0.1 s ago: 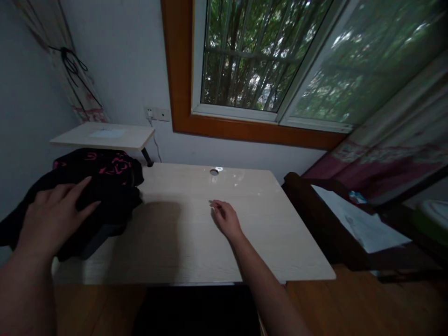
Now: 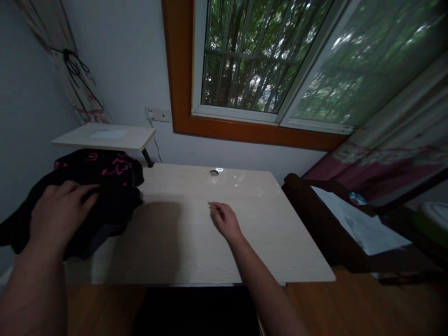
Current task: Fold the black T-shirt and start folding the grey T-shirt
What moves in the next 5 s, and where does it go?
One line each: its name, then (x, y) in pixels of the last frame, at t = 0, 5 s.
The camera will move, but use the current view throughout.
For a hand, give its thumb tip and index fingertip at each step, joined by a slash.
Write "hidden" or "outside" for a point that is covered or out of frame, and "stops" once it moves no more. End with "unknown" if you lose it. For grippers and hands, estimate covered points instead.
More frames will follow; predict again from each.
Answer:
grey T-shirt: (94, 241) (90, 199)

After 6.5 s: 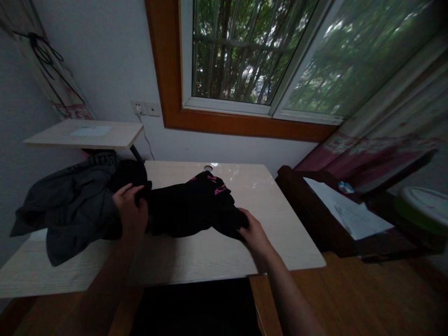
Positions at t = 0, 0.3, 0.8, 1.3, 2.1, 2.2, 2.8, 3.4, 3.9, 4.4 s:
black T-shirt with pink lettering: (197, 206) (204, 203) (211, 204) (207, 212) (207, 225) (205, 222) (217, 220) (215, 228) (203, 226) (207, 224)
left hand: (144, 198)/(143, 188) (190, 231)/(197, 221) (158, 193)/(161, 191) (153, 182)/(152, 179) unknown
right hand: (234, 226)/(235, 209) (245, 208)/(243, 204) (275, 191)/(277, 185) (259, 194)/(265, 182) (240, 210)/(233, 207) (252, 202)/(248, 201) (262, 186)/(254, 186) (230, 211)/(231, 203) (241, 197)/(238, 194) (260, 208)/(257, 206)

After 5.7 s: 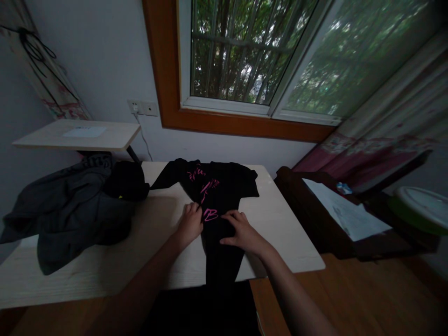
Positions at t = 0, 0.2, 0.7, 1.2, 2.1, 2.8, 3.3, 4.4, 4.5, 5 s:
black T-shirt with pink lettering: (216, 205) (217, 206) (212, 211) (199, 206) (195, 216) (202, 240) (201, 239) (205, 246) stops
left hand: (201, 220)/(206, 211) (212, 219)/(212, 203) (201, 207)/(194, 200) (143, 196)/(139, 183) (151, 240)/(154, 216) (168, 230)/(172, 226) (173, 229)/(175, 228) (143, 201)/(146, 194) (150, 204)/(154, 195) (141, 209)/(143, 207)
right hand: (222, 242)/(219, 218) (221, 236)/(215, 218) (217, 221)/(220, 223) (258, 204)/(258, 207) (225, 229)/(212, 221) (256, 216)/(246, 210) (226, 220)/(224, 217) (241, 222)/(240, 229) (256, 207)/(254, 206) (263, 208)/(262, 202)

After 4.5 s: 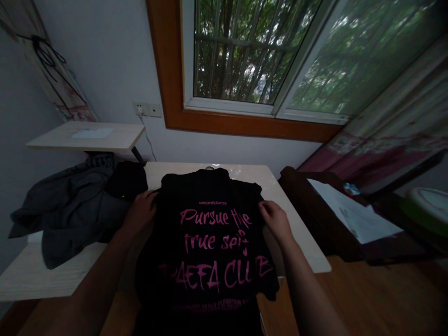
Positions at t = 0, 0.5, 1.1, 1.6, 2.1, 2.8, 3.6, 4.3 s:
black T-shirt with pink lettering: (208, 245) (208, 246) (209, 246) (207, 247) (207, 255) (205, 251) (205, 246) (205, 246)
left hand: (153, 203)/(158, 194) (145, 208)/(147, 206) (175, 208)/(177, 205) (177, 221)/(176, 214) (170, 234)/(170, 236) (181, 194)/(179, 185) (181, 190)/(182, 183) (167, 219)/(172, 212)
right hand: (259, 207)/(257, 206) (266, 208)/(265, 203) (265, 203)/(262, 197) (227, 219)/(222, 217) (233, 235)/(229, 238) (223, 195)/(223, 187) (232, 195)/(230, 188) (259, 218)/(256, 209)

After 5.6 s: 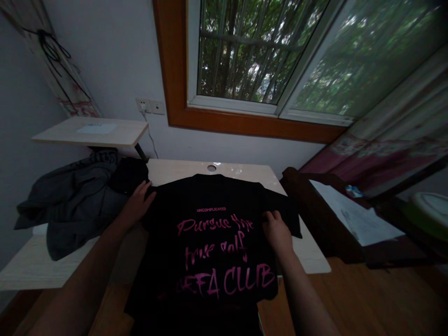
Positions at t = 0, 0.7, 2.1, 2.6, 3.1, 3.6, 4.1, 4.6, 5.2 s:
black T-shirt with pink lettering: (209, 252) (213, 252) (209, 251) (205, 248) (206, 245) (206, 240) (206, 240) (206, 239) (204, 229)
left hand: (154, 193)/(151, 183) (142, 198)/(141, 188) (169, 198)/(167, 191) (164, 188)/(166, 182) (181, 185)/(179, 176) (181, 181)/(180, 173) (170, 195)/(171, 188) (166, 192)/(165, 186) (168, 180)/(169, 172)
right hand: (266, 222)/(264, 217) (272, 223)/(268, 217) (237, 206)/(234, 200) (227, 193)/(225, 189) (229, 183)/(230, 177) (230, 182)/(230, 175) (246, 196)/(247, 189) (247, 193)/(249, 186) (244, 180)/(248, 175)

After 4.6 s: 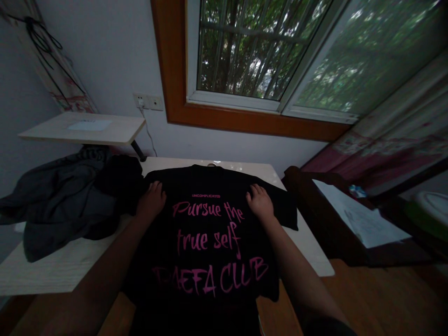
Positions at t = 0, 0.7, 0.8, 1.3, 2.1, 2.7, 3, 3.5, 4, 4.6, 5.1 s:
black T-shirt with pink lettering: (206, 241) (204, 229) (204, 228) (204, 229) (204, 230) (203, 225) (202, 220) (201, 217) (200, 221) (199, 216) (198, 204)
left hand: (164, 192)/(163, 185) (167, 179)/(168, 170) (167, 178)/(168, 170) (161, 189)/(164, 180) (153, 208)/(158, 198) (156, 195)/(159, 186) (156, 189)/(159, 180) (156, 186)/(157, 177) (148, 208)/(152, 196) (151, 192)/(154, 182) (153, 180)/(157, 172)
right hand: (249, 193)/(250, 186) (245, 180)/(250, 174) (245, 179)/(250, 173) (249, 189)/(250, 182) (257, 207)/(257, 199) (252, 195)/(252, 188) (247, 187)/(248, 180) (245, 183)/(245, 176) (251, 205)/(251, 195) (248, 190)/(248, 182) (245, 178)/(245, 171)

